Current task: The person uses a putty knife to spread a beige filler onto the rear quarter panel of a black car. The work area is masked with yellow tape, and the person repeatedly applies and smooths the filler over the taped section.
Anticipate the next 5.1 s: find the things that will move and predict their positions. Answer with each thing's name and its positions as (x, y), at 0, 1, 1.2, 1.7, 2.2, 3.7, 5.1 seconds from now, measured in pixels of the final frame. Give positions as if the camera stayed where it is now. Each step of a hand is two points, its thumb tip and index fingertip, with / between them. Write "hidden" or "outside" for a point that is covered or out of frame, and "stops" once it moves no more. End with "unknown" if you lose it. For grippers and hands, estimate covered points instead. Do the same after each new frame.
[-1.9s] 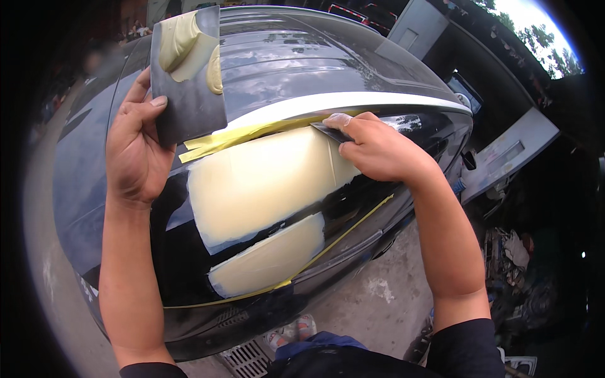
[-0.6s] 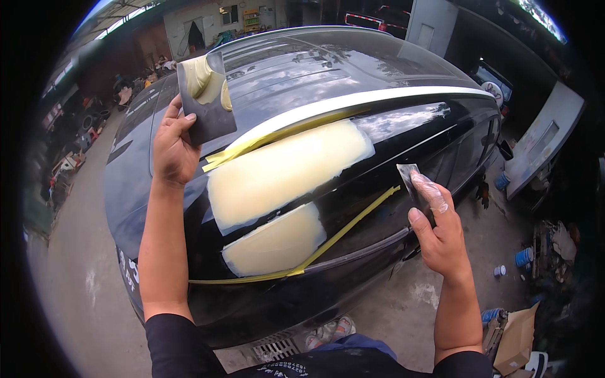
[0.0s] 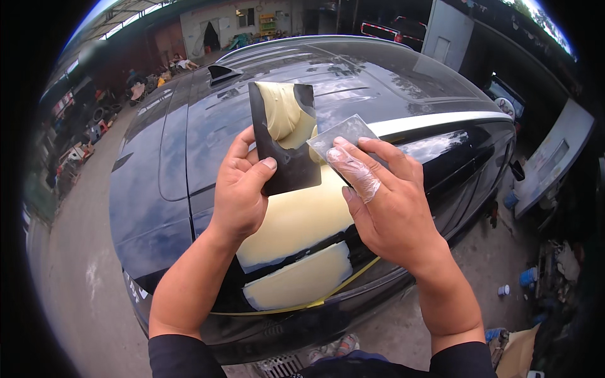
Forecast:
metal palette with beige filler: (285, 137) (250, 119) (252, 120) (252, 121) (250, 122) (253, 125) (265, 120)
flat metal putty knife: (346, 151) (351, 170) (348, 170) (346, 173) (366, 208) (380, 205) (397, 164)
left hand: (270, 161)/(272, 123) (229, 136)/(237, 107) (231, 137)/(238, 107) (231, 137)/(237, 109) (227, 138)/(232, 110) (227, 142)/(235, 114) (247, 151)/(247, 110)
right hand: (356, 188)/(336, 160) (364, 179)/(353, 160) (362, 179)/(352, 162) (360, 186)/(348, 169) (376, 233)/(361, 205) (389, 229)/(376, 203) (409, 175)/(395, 157)

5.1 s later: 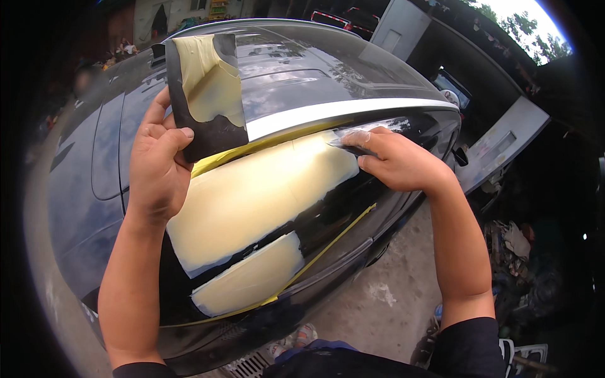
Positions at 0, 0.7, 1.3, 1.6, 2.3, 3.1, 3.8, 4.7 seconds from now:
metal palette with beige filler: (207, 96) (209, 99) (208, 99) (205, 99) (207, 101) (222, 110) (209, 97) (215, 97)
flat metal putty knife: (350, 146) (332, 138) (346, 192) (355, 159) (358, 182) (287, 146) (351, 136) (295, 167)
left hand: (185, 133)/(188, 86) (183, 133)/(189, 87) (183, 130)/(186, 89) (181, 130)/(186, 87) (181, 131)/(189, 90) (192, 142)/(207, 94) (181, 131)/(194, 84) (187, 130)/(198, 83)
right hand: (364, 158)/(347, 139) (347, 145)/(331, 134) (356, 218)/(341, 191) (367, 176)/(352, 152) (370, 202)/(356, 177) (295, 190)/(279, 151) (363, 149)/(351, 130) (308, 193)/(294, 163)

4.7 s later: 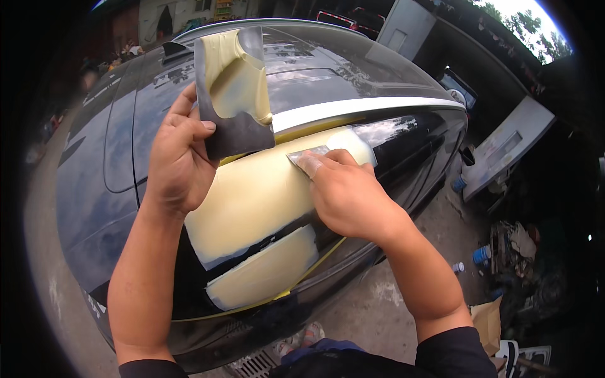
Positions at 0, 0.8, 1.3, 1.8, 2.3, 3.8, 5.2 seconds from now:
metal palette with beige filler: (233, 93) (234, 98) (243, 100) (224, 91) (229, 94) (226, 93) (255, 102)
flat metal putty knife: (310, 163) (337, 205) (313, 146) (365, 136) (337, 150) (336, 207) (281, 150)
left hand: (207, 124)/(216, 79) (205, 128)/(216, 84) (215, 132)/(227, 84) (197, 125)/(207, 80) (200, 127)/(212, 82) (196, 125)/(205, 85) (228, 144)/(243, 96)
right hand: (323, 187)/(309, 159) (344, 243)/(330, 206) (314, 184)/(304, 143) (374, 150)/(364, 132) (349, 168)/(336, 146) (341, 241)/(328, 209) (299, 206)/(274, 161)

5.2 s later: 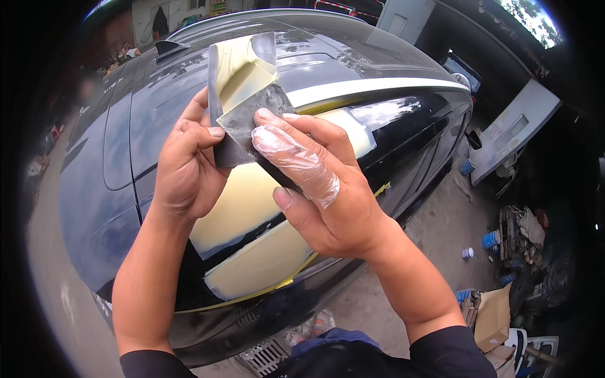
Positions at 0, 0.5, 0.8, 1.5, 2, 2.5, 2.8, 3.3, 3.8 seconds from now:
metal palette with beige filler: (242, 87) (217, 83) (222, 83) (224, 86) (221, 76) (197, 67) (182, 65) (185, 67) (188, 70)
flat metal putty knife: (267, 130) (326, 182) (269, 232) (359, 180) (257, 118) (382, 92) (307, 104) (275, 120) (298, 116)
left hand: (216, 130)/(230, 83) (187, 113)/(202, 71) (192, 113)/(206, 69) (195, 116)/(209, 73) (194, 114)/(209, 69) (170, 100)/(181, 63) (156, 96)/(165, 62) (157, 94)/(168, 59) (159, 99)/(170, 62)
right hand: (290, 188)/(258, 142) (341, 218)/(318, 197) (281, 272)/(257, 259) (377, 206)/(346, 194) (277, 176)/(250, 129) (400, 95)/(388, 56) (333, 95)/(297, 80) (297, 101)/(268, 96) (317, 101)/(294, 97)

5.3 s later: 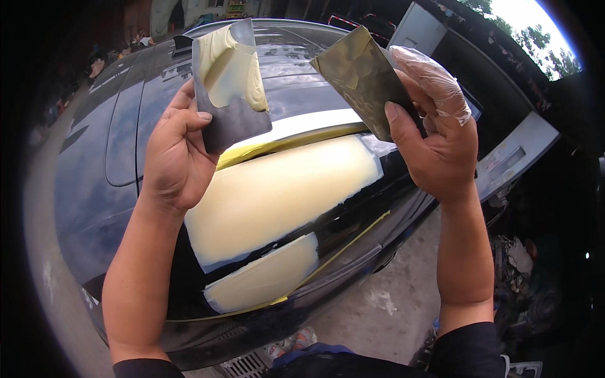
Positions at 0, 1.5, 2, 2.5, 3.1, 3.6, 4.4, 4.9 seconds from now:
metal palette with beige filler: (230, 85) (214, 71) (218, 71) (219, 69) (216, 69) (232, 69) (205, 65) (204, 70)
flat metal putty knife: (365, 83) (363, 147) (328, 162) (283, 178) (268, 229) (299, 141) (248, 198) (286, 181)
left hand: (199, 113)/(214, 75) (187, 99)/(199, 66) (193, 98)/(204, 65) (195, 96)/(204, 63) (191, 99)/(202, 63) (197, 103)/(216, 60) (180, 95)/(191, 59) (178, 98)/(189, 63)
right hand: (391, 110)/(395, 60) (364, 164)/(365, 139) (326, 177)/(335, 153) (274, 197)/(292, 171) (259, 263)/(271, 206) (293, 185)/(299, 118) (287, 221)/(241, 198) (319, 201)/(285, 177)

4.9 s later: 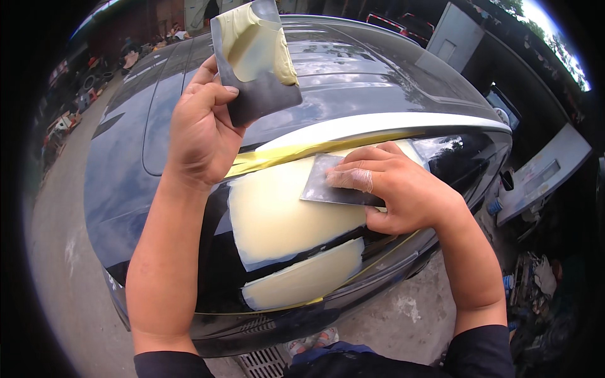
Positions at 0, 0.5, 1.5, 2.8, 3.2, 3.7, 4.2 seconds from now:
metal palette with beige filler: (255, 60) (253, 64) (255, 62) (267, 60) (304, 71) (278, 71) (276, 73)
flat metal putty knife: (338, 181) (374, 173) (428, 153) (306, 277) (345, 162) (432, 157) (387, 174)
left hand: (227, 88)/(237, 53) (224, 92)/(234, 55) (226, 90)/(236, 56) (237, 84)/(250, 50) (274, 118)/(295, 75) (249, 101)/(261, 63) (246, 100)/(260, 63)
right hand: (371, 205)/(338, 177) (405, 195)/(375, 168) (433, 169)/(428, 147) (308, 312)/(304, 276) (344, 226)/(347, 147) (435, 174)/(435, 149) (390, 193)/(392, 167)

